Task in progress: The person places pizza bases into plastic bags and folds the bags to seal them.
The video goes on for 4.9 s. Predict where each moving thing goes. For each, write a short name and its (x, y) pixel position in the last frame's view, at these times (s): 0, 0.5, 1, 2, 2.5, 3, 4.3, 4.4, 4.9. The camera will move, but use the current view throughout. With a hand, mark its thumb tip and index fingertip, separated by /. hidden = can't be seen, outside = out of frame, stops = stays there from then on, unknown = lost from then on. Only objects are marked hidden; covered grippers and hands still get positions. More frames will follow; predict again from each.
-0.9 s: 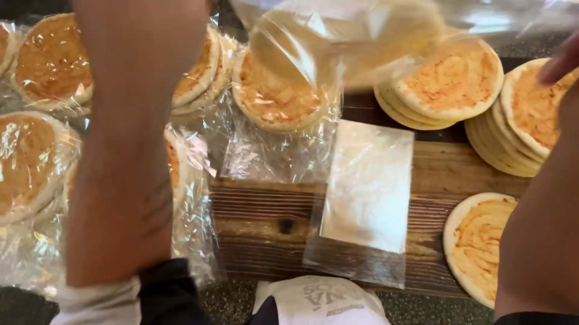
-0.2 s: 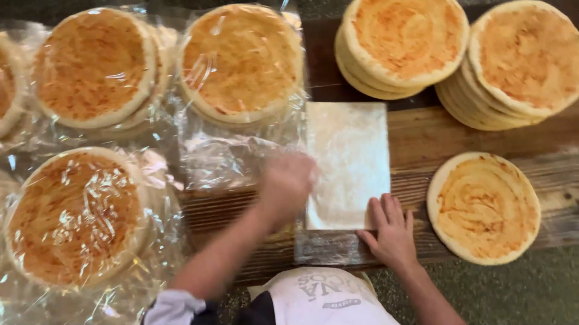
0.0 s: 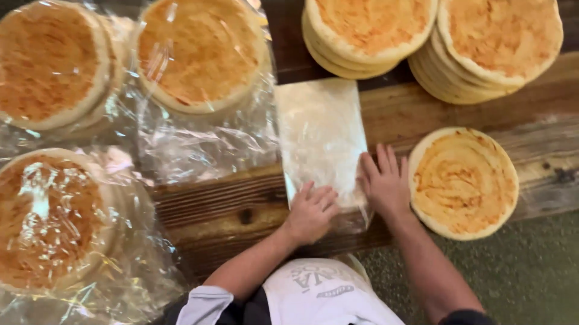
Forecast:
clear plastic bag: hidden (332, 152) (327, 157) (409, 262) (370, 201) (352, 170) (346, 160) (350, 160) (342, 150)
stack of flat plastic bags: (322, 152) (322, 152) (326, 153) (336, 154) stops
left hand: (333, 227)/(335, 205) (364, 225)/(360, 208) (321, 225)/(317, 189) (369, 227)/(374, 221) (360, 156)/(357, 159) (391, 134)/(412, 106) (372, 193)/(366, 187) (382, 217)/(374, 202) (372, 180)/(369, 177)
right hand: (358, 178)/(366, 156) (356, 184)/(362, 167) (329, 195)/(339, 183) outside/(477, 285) (435, 225)/(413, 181) (399, 197)/(401, 199) (378, 207)/(381, 213) (376, 202)/(383, 212) (396, 197)/(384, 197)

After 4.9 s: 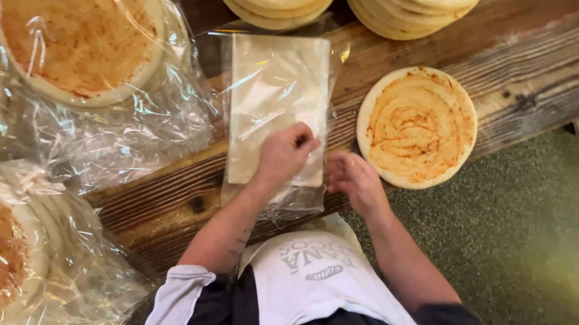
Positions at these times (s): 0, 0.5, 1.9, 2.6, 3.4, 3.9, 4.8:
pizza base with swirled sauce: (417, 127) (417, 127) (417, 127) (416, 133) (308, 176) (312, 175) outside
clear plastic bag: (279, 119) (294, 113) (282, 112) (287, 118) (276, 105) (296, 118) outside
left hand: (316, 146)/(313, 143) (320, 178)/(319, 166) (252, 146)/(255, 141) (275, 114)/(282, 118) (286, 132)/(290, 128) (252, 184)/(249, 181) outside
right hand: (345, 160)/(335, 161) (341, 160)/(342, 160) (353, 127)/(357, 124) (453, 143)/(478, 137) (350, 176)/(363, 163) (371, 163)/(370, 157) outside

